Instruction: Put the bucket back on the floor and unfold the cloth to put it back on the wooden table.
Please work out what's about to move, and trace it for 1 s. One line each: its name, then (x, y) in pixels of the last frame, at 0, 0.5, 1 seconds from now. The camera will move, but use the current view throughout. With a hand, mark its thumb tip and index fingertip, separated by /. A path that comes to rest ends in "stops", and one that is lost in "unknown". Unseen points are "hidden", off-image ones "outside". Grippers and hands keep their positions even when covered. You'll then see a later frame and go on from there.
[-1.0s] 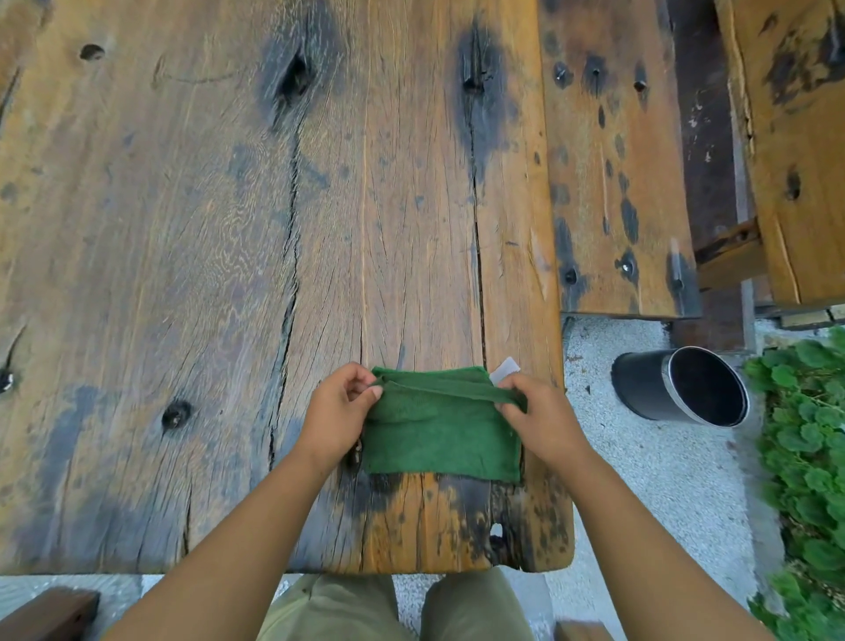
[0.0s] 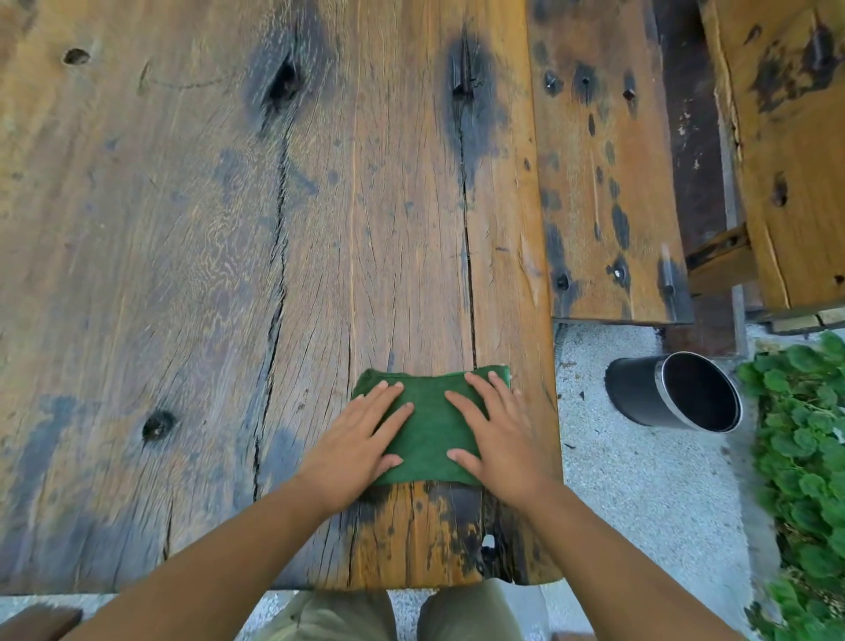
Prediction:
green cloth: (430, 427) (416, 455) (416, 477)
left hand: (400, 458)/(402, 402) (379, 508)/(372, 429) (380, 456)/(375, 420)
right hand: (448, 450)/(450, 389) (444, 499)/(453, 411) (452, 439)/(465, 408)

